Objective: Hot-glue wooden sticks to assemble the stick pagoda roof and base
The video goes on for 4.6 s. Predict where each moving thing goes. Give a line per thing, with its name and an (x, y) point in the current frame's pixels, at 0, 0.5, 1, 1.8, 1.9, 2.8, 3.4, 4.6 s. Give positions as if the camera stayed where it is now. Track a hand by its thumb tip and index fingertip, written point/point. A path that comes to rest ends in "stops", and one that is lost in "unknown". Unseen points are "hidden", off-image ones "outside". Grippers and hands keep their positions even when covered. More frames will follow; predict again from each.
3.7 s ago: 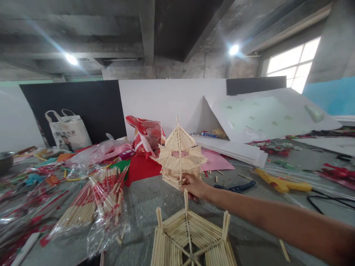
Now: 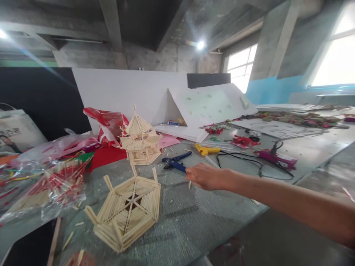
short wooden stick piece: (190, 184) (158, 225) (128, 248) (139, 240) (139, 240) (142, 239) (145, 242) (148, 239)
thin wooden stick: hidden hidden (124, 245) (136, 241) (136, 241) (139, 237) (142, 239) (145, 238)
right hand: (193, 180)/(192, 182) (156, 221)/(160, 221) (121, 253)/(131, 244) (136, 236)/(137, 237) (136, 233)/(138, 233) (139, 231)/(142, 233) (142, 233)/(143, 236) (145, 232)/(149, 234)

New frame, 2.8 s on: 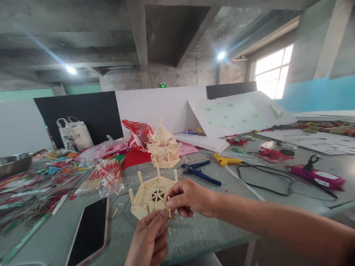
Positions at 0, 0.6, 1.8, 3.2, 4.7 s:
short wooden stick piece: (169, 212) (171, 214) (173, 212) (179, 214) hidden
thin wooden stick: (166, 212) (168, 214) (171, 212) (177, 209) hidden
left hand: (167, 209)/(164, 223) (169, 209)/(167, 225) (172, 207)/(171, 226) (179, 213)/(175, 225) unknown
right hand: (167, 206)/(169, 210) (170, 207)/(170, 211) (172, 207)/(174, 210) (183, 220)/(179, 211) unknown

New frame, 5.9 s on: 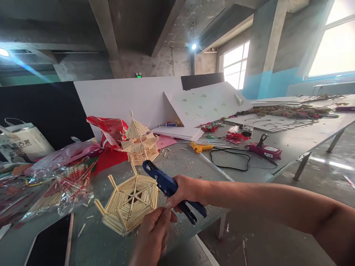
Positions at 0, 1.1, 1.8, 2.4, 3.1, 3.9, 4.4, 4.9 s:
blue-handled cutting pliers: (170, 186) (191, 182) (195, 195) (194, 194) (194, 190) (194, 185) (194, 180) (188, 179)
thin wooden stick: hidden (166, 200) (169, 186) (167, 187) (167, 186) (166, 184) hidden hidden
left hand: (170, 206)/(174, 222) (166, 207)/(171, 217) (167, 194)/(172, 201) (167, 192)/(173, 202) (169, 190)/(173, 201) (167, 187)/(173, 195) (171, 183)/(176, 188) (172, 179)/(175, 182)
right hand: (166, 210)/(169, 200) (193, 195)/(193, 191) (205, 208)/(204, 204) (206, 206)/(207, 209) (206, 202)/(210, 204) (203, 197)/(208, 197) (189, 193)/(205, 189) (191, 191)/(200, 186)

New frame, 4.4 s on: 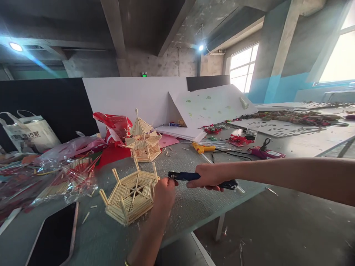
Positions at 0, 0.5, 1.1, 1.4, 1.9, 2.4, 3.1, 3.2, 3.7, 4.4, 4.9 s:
blue-handled cutting pliers: (195, 177) (189, 177) (184, 159) stops
short wooden stick piece: hidden hidden (170, 191) (159, 197) (159, 195) (168, 197) hidden hidden hidden hidden hidden
thin wooden stick: hidden hidden (172, 191) (161, 197) (161, 195) (169, 197) hidden hidden hidden hidden hidden
left hand: (172, 180)/(177, 185) (173, 176)/(175, 179) (175, 192)/(176, 206) (161, 197)/(168, 208) (163, 196)/(167, 205) (155, 191)/(169, 198) (99, 218)/(94, 251) (60, 211)/(61, 228) (14, 201)/(15, 204) (101, 179)/(97, 179) unknown
right hand: (189, 189)/(205, 187) (191, 189)/(201, 185) (181, 166)/(190, 162) (178, 166)/(186, 161) (163, 180)/(167, 187) (164, 194)/(167, 196) (155, 194)/(159, 202) (154, 183)/(160, 189) (151, 156)/(156, 162) (158, 155)/(160, 162) (158, 157)/(161, 164)

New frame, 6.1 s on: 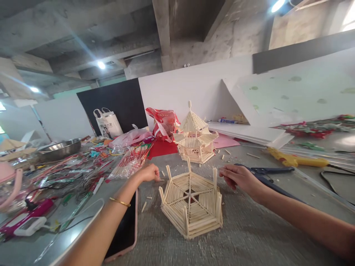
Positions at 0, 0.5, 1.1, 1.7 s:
left hand: (159, 177)/(156, 177) (160, 173)/(156, 172) (154, 180)/(151, 180) (146, 183)/(145, 180)

